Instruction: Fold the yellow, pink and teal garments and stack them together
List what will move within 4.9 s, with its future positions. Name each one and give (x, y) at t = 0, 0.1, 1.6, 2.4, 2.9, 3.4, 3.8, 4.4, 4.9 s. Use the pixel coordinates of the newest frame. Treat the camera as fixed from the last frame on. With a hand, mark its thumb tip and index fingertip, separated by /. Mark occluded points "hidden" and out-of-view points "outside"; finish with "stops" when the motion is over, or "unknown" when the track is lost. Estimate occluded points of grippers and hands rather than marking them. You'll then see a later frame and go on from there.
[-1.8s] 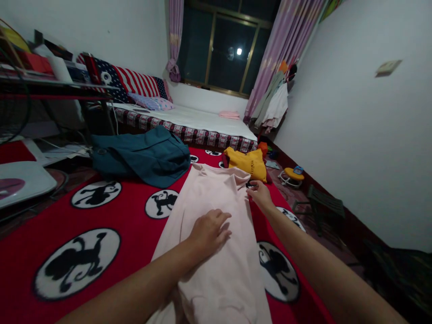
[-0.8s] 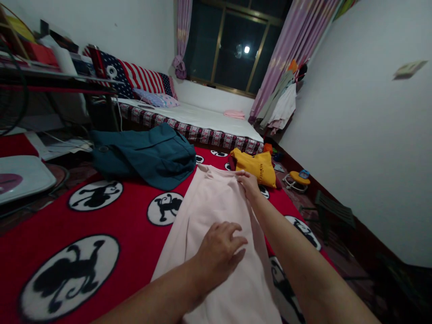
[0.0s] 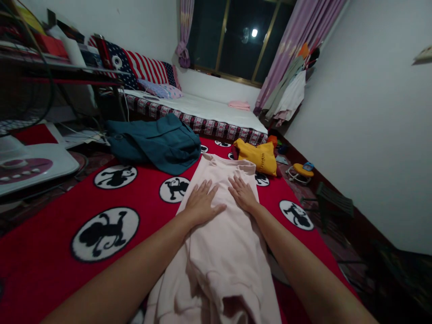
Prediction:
pink sweatshirt with smiley print: (219, 225) (220, 225) (223, 247) (227, 248) (225, 212) (224, 193) stops
left hand: (226, 207)/(219, 186) (223, 207)/(219, 188) (160, 286)/(192, 305) (176, 272)/(191, 287) unknown
right hand: (229, 188)/(229, 178) (230, 196)/(231, 184) outside (267, 304)/(249, 302) unknown

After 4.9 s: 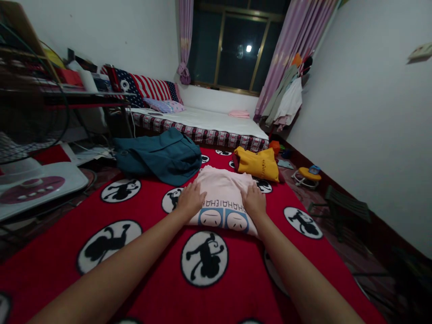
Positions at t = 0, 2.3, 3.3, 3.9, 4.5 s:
pink sweatshirt with smiley print: (225, 200) (238, 211) (241, 202) (235, 206) (238, 202)
left hand: (205, 192)/(202, 184) (207, 210)/(205, 198) (238, 196)/(236, 181) (227, 183)/(220, 171) (217, 219)/(220, 204)

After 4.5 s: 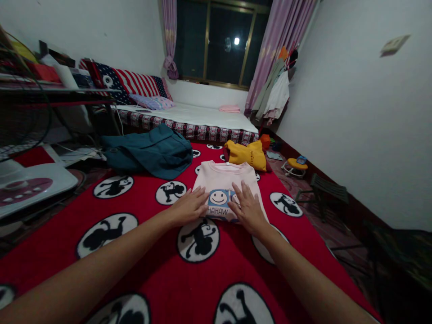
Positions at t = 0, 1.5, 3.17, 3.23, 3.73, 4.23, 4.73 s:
pink sweatshirt with smiley print: (228, 190) (230, 194) (245, 145) (243, 147) (245, 149) stops
left hand: (209, 206)/(212, 193) (198, 200)/(192, 190) (216, 199)/(221, 193) stops
right hand: (229, 203)/(232, 186) (254, 199)/(255, 200) (252, 142)/(254, 146) (255, 144)/(254, 146) (261, 141)/(263, 140) unknown

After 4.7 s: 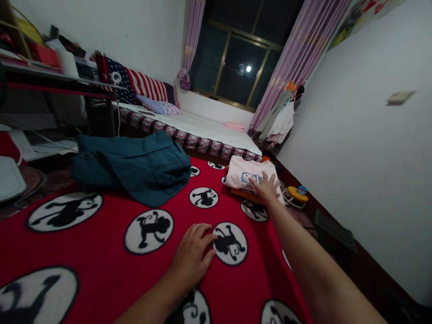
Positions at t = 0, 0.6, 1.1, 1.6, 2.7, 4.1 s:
teal jacket: (137, 167) (137, 167) (137, 167) (144, 165) (194, 293) (171, 243)
left hand: (211, 249)/(218, 239) (211, 246)/(217, 242) (195, 231)/(204, 225) (111, 159)/(79, 141) (140, 309)/(155, 236) (138, 232)/(127, 209)
right hand: (247, 182)/(260, 174) (222, 221)/(230, 211) (212, 235)/(207, 230) (211, 234)/(204, 232) unknown

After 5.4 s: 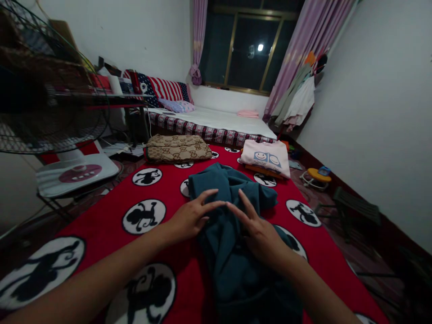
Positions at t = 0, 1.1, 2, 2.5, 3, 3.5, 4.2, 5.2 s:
teal jacket: (233, 232) (224, 228) (225, 210) (223, 211) (221, 211) (223, 208) (211, 202) (214, 201)
left hand: (206, 216)/(222, 204) (208, 179)/(200, 171) (202, 182)/(212, 172) (198, 229)/(217, 224) (153, 191)/(159, 176) outside/(233, 271) (140, 210)/(156, 209) (237, 232)/(239, 216)
right hand: (252, 234)/(228, 206) (247, 201)/(262, 187) (251, 194)/(240, 182) (246, 227)/(237, 214) (253, 217)/(253, 200) (255, 222)/(254, 214) (266, 218)/(262, 211) (255, 211)/(251, 201)

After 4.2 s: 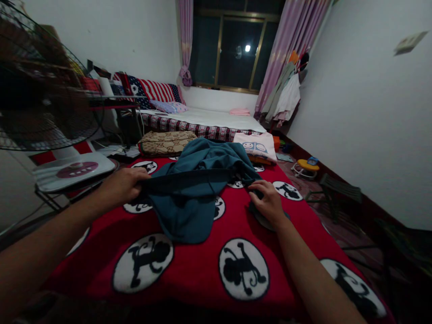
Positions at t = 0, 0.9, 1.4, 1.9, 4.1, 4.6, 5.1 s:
teal jacket: (203, 180) (206, 181) (208, 174) (204, 174) (209, 191) (209, 191) (222, 194)
left hand: (139, 188)/(153, 189) (225, 201)/(227, 189) (233, 184)/(235, 185) (188, 147)/(188, 149) (234, 176)/(238, 174) (243, 205)/(246, 192) (233, 170)/(240, 171)
right hand: (252, 192)/(248, 187) (244, 189)/(240, 181) (245, 191)/(244, 183) (246, 190)/(245, 180) unknown

